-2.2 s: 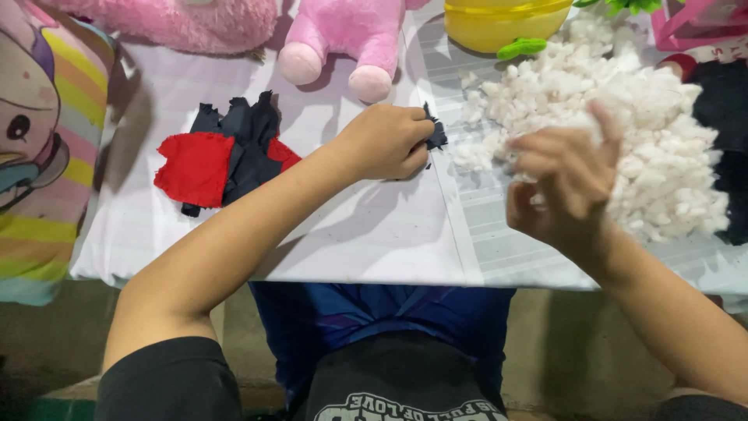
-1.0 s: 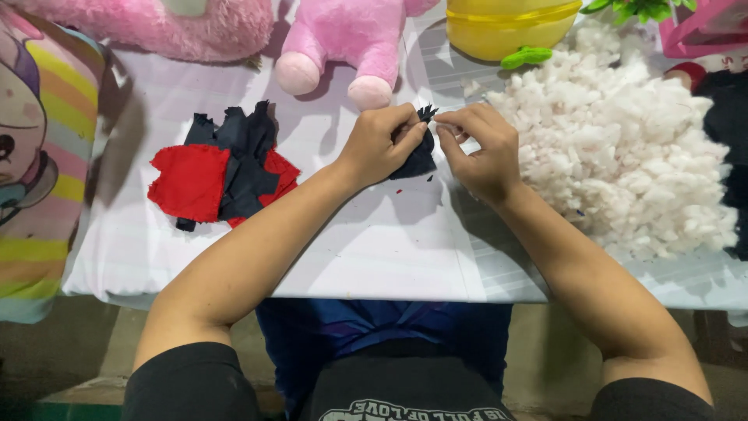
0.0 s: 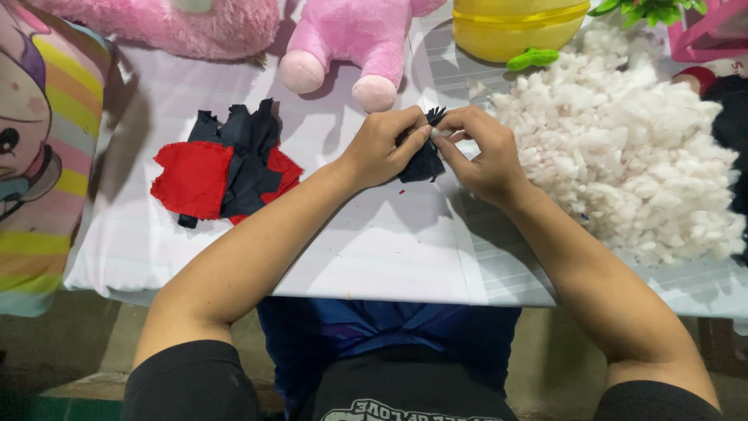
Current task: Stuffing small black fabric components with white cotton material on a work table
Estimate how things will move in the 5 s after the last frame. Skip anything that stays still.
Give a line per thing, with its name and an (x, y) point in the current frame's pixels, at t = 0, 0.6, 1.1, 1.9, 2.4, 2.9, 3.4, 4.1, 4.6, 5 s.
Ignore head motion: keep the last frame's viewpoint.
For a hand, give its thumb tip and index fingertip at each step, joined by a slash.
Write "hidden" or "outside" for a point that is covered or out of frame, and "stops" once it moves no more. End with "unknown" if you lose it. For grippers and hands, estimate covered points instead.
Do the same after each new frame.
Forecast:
small black fabric piece: (424, 154) (431, 154) (427, 153) (434, 127) (442, 126) (441, 120) (437, 128) (440, 132) (444, 123) (444, 130)
small white cotton tuft: (435, 132) (439, 141) (443, 148) (457, 133) (459, 127) (454, 129) (446, 127) hidden hidden hidden
left hand: (427, 125)/(420, 140) (434, 132)/(423, 145) (432, 133)/(418, 146) (437, 136)/(452, 108) (426, 129)/(450, 120) (434, 133)/(451, 125) (438, 127)/(436, 129) (434, 127)/(438, 129) (436, 127)/(432, 127) (438, 132)/(439, 133)
right hand: (433, 136)/(437, 130) (437, 138)/(435, 133) (442, 149)/(430, 139) (446, 135)/(444, 120) (450, 135)/(452, 119) (454, 133)/(454, 120) (446, 135)/(447, 125) (442, 137)/(449, 131) (443, 140)/(443, 117) (440, 143)/(451, 130)

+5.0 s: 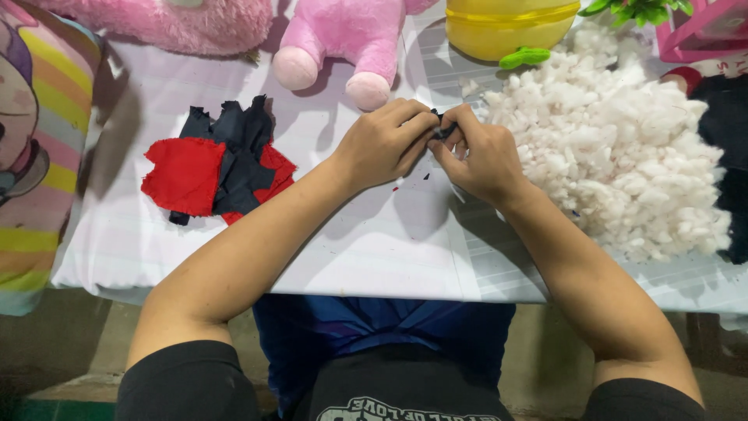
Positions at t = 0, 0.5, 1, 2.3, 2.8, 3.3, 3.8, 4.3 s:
small black fabric piece: (437, 127) (434, 128) (436, 116) (429, 136) (426, 137) (434, 142) (436, 142) (425, 137)
small white cotton tuft: hidden hidden (452, 165) (441, 125) stops
left hand: (431, 129)/(432, 131) (434, 135)/(430, 127) (425, 124)/(427, 117) (437, 138)/(436, 129) (433, 132)/(434, 128) (434, 132)/(429, 137) (432, 132)/(435, 134) (438, 143)/(430, 125)
right hand: (433, 141)/(444, 128) (445, 143)/(459, 133) (441, 164)/(441, 163) (443, 125)/(444, 129) (442, 126)/(439, 129) (451, 125)/(445, 132) (447, 121)/(443, 126) (443, 122)/(444, 119)

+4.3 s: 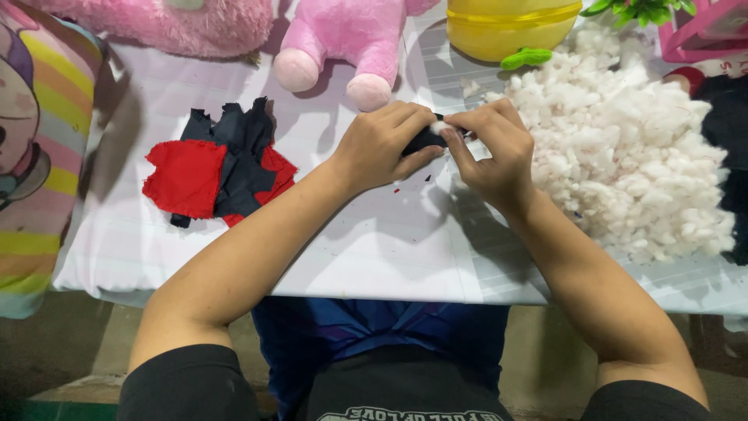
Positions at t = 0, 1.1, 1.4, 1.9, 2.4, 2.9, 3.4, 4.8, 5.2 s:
small black fabric piece: (427, 138) (436, 131) (439, 129) (437, 127) (432, 108) (435, 117) (437, 121) (442, 127) (439, 128)
left hand: (440, 144)/(432, 126) (433, 136)/(438, 130) (433, 133)/(432, 133) (434, 131)/(431, 131) (426, 111)/(426, 105) (425, 122)/(423, 120) (427, 128)/(423, 127) (431, 133)/(429, 132) (432, 132)/(432, 130)
right hand: (445, 123)/(446, 120) (444, 131)/(443, 130) (447, 131)/(446, 126) (447, 127)/(446, 130) (427, 156)/(455, 150) (454, 157)/(443, 159) (463, 133)/(460, 125) (464, 105)/(468, 104) (456, 115)/(459, 112)

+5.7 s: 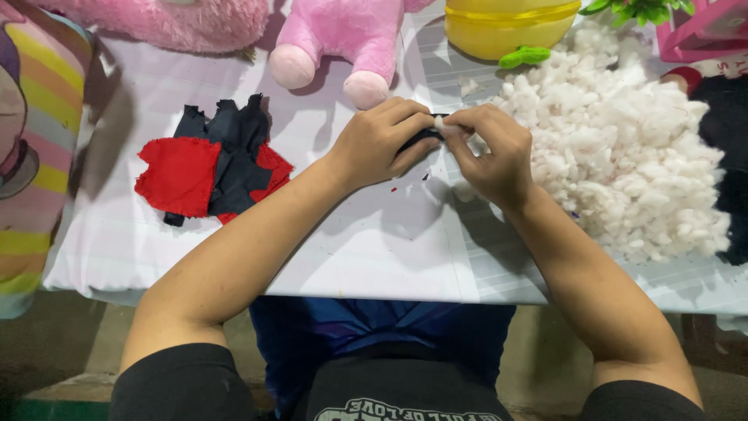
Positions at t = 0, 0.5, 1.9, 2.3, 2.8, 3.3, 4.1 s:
small black fabric piece: (427, 133) (434, 129) (439, 139) (441, 141) (435, 146) (426, 141) (437, 134)
right hand: (444, 121)/(443, 122) (441, 126)/(439, 130) (454, 111)/(454, 115) (467, 104)/(466, 107) (449, 120)/(450, 121) (445, 121)/(443, 124) (445, 137)/(437, 135)

